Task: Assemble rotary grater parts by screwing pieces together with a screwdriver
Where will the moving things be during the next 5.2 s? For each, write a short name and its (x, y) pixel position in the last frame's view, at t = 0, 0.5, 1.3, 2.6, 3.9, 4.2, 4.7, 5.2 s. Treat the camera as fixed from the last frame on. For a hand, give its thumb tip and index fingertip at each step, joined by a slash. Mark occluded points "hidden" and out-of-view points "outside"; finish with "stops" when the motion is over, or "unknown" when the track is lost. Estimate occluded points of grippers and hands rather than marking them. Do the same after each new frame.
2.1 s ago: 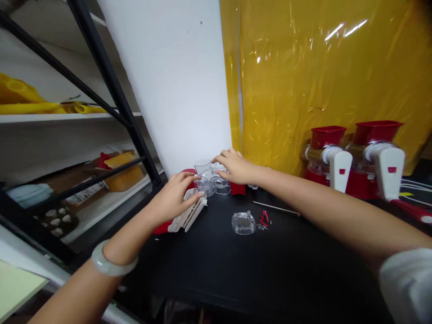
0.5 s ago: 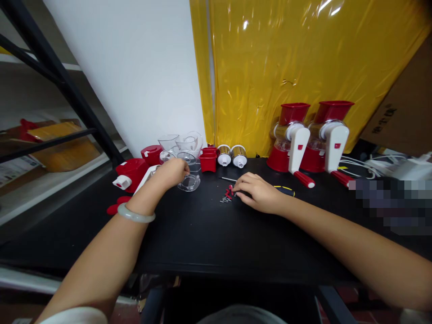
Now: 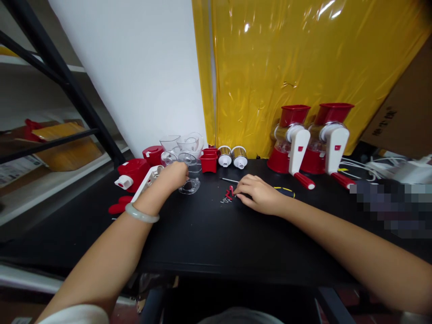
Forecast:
red food pusher: (295, 114) (295, 114) (289, 114) (296, 123) (284, 117) (280, 73) (193, 150) (200, 126)
white crank handle with red grip: (298, 151) (298, 151) (298, 151) (274, 154) (247, 153) (246, 152) (230, 151) (230, 151)
metal grater drum: (285, 134) (285, 134) (285, 134) (297, 139) (278, 144) stops
clear grater housing: (283, 135) (283, 135) (283, 135) (295, 140) (279, 141) (281, 137) (279, 132) (279, 132)
red grater base: (279, 161) (279, 161) (279, 161) (282, 169) (265, 171) stops
left hand: (185, 179)/(185, 180) (187, 178)/(186, 178) (182, 176)/(184, 178) (193, 176)/(186, 175) (193, 176)/(185, 174) (196, 162)/(191, 160) (208, 158)/(193, 143) (181, 138)/(190, 144)
right hand: (237, 196)/(234, 198) (237, 196)/(234, 197) (280, 115)/(288, 100) (273, 116)/(286, 113) (264, 113)/(273, 113) (264, 73)/(273, 68) (182, 145)/(191, 134) (208, 125)/(205, 124)

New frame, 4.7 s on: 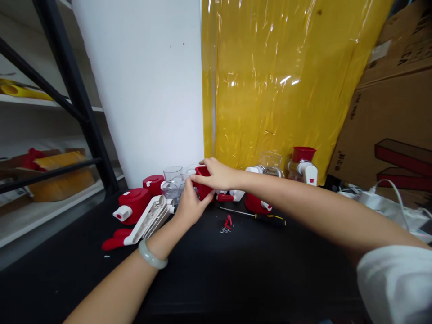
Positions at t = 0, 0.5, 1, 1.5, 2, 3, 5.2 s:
red food pusher: (203, 183) (207, 161) (208, 172) stops
white crank handle with red grip: (240, 191) (240, 191) (240, 191) (240, 191) (240, 191) (255, 179) (217, 156)
metal grater drum: (271, 172) (271, 172) (271, 172) (271, 172) (271, 172) (268, 175) (307, 141)
clear grater housing: (271, 167) (271, 167) (271, 167) (271, 167) (271, 167) (269, 170) (314, 136)
red grater base: (257, 204) (257, 204) (257, 204) (257, 204) (257, 204) (257, 204) (281, 171)
left hand: (213, 189)/(199, 175) (191, 172)/(195, 175) (195, 176)/(197, 186) (195, 176)/(197, 188) (195, 176)/(198, 188) (249, 180)/(245, 169) (204, 126)/(210, 143)
right hand: (193, 178)/(198, 168) (212, 161)/(209, 160) (212, 169)/(212, 170) (211, 169)/(210, 170) (210, 171)/(210, 172) (280, 170)/(277, 172) (310, 151)/(311, 149)

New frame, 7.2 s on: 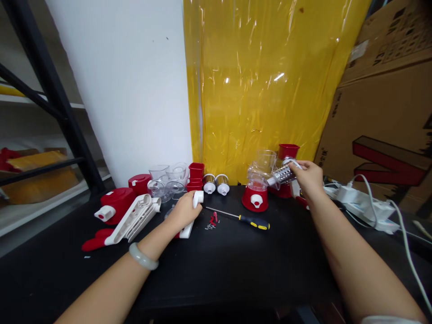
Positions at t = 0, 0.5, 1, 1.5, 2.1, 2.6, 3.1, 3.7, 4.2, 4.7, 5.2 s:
white crank handle with red grip: (191, 216) (190, 218) (189, 219) (189, 220) (189, 219) (189, 219) (188, 219) (190, 221) (198, 207) stops
metal grater drum: (283, 174) (252, 122) (235, 184) (236, 184) (233, 180) (234, 180) (233, 180) (236, 181) (236, 181) hidden hidden
clear grater housing: (262, 169) (262, 169) (262, 169) (262, 169) (262, 169) (262, 169) (262, 169) (262, 169) (265, 169) (263, 162) (256, 159)
red grater base: (255, 198) (255, 198) (255, 198) (255, 198) (255, 198) (255, 198) (255, 198) (255, 198) (255, 198) (245, 184) (237, 180)
left hand: (198, 204)/(200, 197) (197, 205)/(198, 191) (197, 207)/(201, 197) (197, 207)/(200, 198) (196, 207)/(199, 200) (197, 208)/(199, 199) (195, 207)/(198, 198) (197, 207)/(197, 200) (253, 199)/(245, 181) (245, 199)/(238, 169) (237, 191)/(231, 168)
right hand: (289, 164)/(292, 163) (245, 127)/(243, 123) (225, 176)/(226, 171) (221, 180)/(226, 174) (217, 193)/(219, 179) (218, 195)/(218, 178) (217, 194)/(219, 177) (248, 148)/(261, 140) (260, 146)/(263, 144) (268, 133)/(267, 136) (265, 133)/(263, 134)

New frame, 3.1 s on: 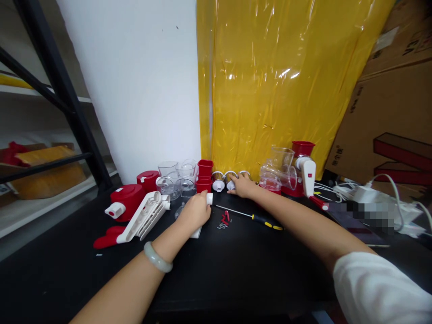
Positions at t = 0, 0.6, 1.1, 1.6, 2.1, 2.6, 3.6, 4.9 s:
clear grater housing: (278, 169) (278, 169) (285, 166) (283, 158) (276, 156) (271, 157) (267, 167) (264, 154)
red grater base: (270, 189) (270, 189) (270, 189) (257, 182) (250, 178) (247, 178) (254, 206) (250, 191)
left hand: (206, 204)/(208, 196) (208, 205)/(208, 198) (268, 197)/(258, 178) (259, 197)/(253, 166) (251, 189)/(245, 165) (249, 188)/(242, 166) (252, 205)/(256, 187) (255, 190)/(250, 173)
right hand: (227, 192)/(229, 175) (263, 144)/(277, 136) (277, 142)/(279, 140) (287, 128)/(284, 132) (285, 128)/(280, 129) (279, 131)/(275, 131) (269, 144)/(262, 139) (261, 135)/(261, 121)

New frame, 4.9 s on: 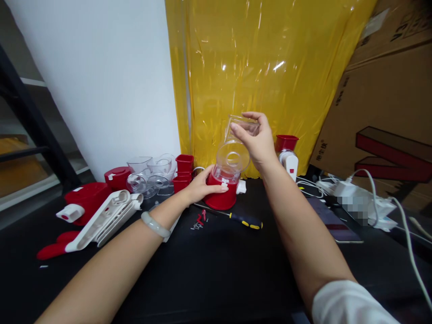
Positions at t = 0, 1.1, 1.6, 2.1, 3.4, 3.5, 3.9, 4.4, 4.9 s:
clear grater housing: (234, 150) (229, 155) (203, 160) (177, 172) (231, 168) (234, 167) (236, 167) (240, 169) (239, 171)
red grater base: (221, 192) (220, 199) (189, 193) (165, 179) (111, 165) (113, 165) (114, 165) (114, 166) (111, 168)
left hand: (229, 190)/(227, 171) (225, 195)/(228, 176) (196, 188)/(206, 177) (177, 177)/(181, 166) (127, 156)/(92, 152) (129, 157)/(95, 154) (130, 158)/(98, 155) (121, 159)/(111, 152) (125, 159)/(109, 155)
right hand: (232, 128)/(236, 112) (245, 136)/(234, 123) (236, 144)/(226, 137) (230, 150)/(225, 143) unknown

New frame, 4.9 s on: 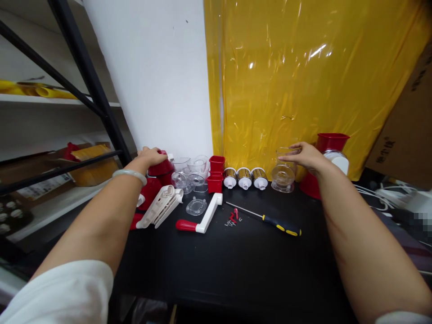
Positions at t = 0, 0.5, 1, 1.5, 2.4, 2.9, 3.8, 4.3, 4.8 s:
white crank handle with red grip: (210, 212) (210, 212) (210, 212) (210, 212) (210, 212) (209, 214) (205, 199) (209, 204) (209, 202)
black and yellow screwdriver: (263, 218) (263, 218) (263, 218) (263, 218) (263, 218) (263, 218) (276, 189) (272, 199) (275, 198)
left hand: (169, 157)/(158, 155) (166, 158)/(162, 152) (168, 157)/(167, 153) (170, 157)/(166, 149) (205, 181)/(201, 176) (217, 204)/(213, 200) (216, 190)/(211, 180) (219, 196)/(218, 186) (219, 194)/(218, 181)
right hand: (277, 158)/(287, 148) (277, 159)/(288, 148) (277, 162)/(287, 150) (277, 167)/(283, 154) (278, 165)/(284, 152) (259, 188)/(263, 181) (283, 195)/(284, 195) (279, 203)/(279, 202) (283, 202)/(280, 197)

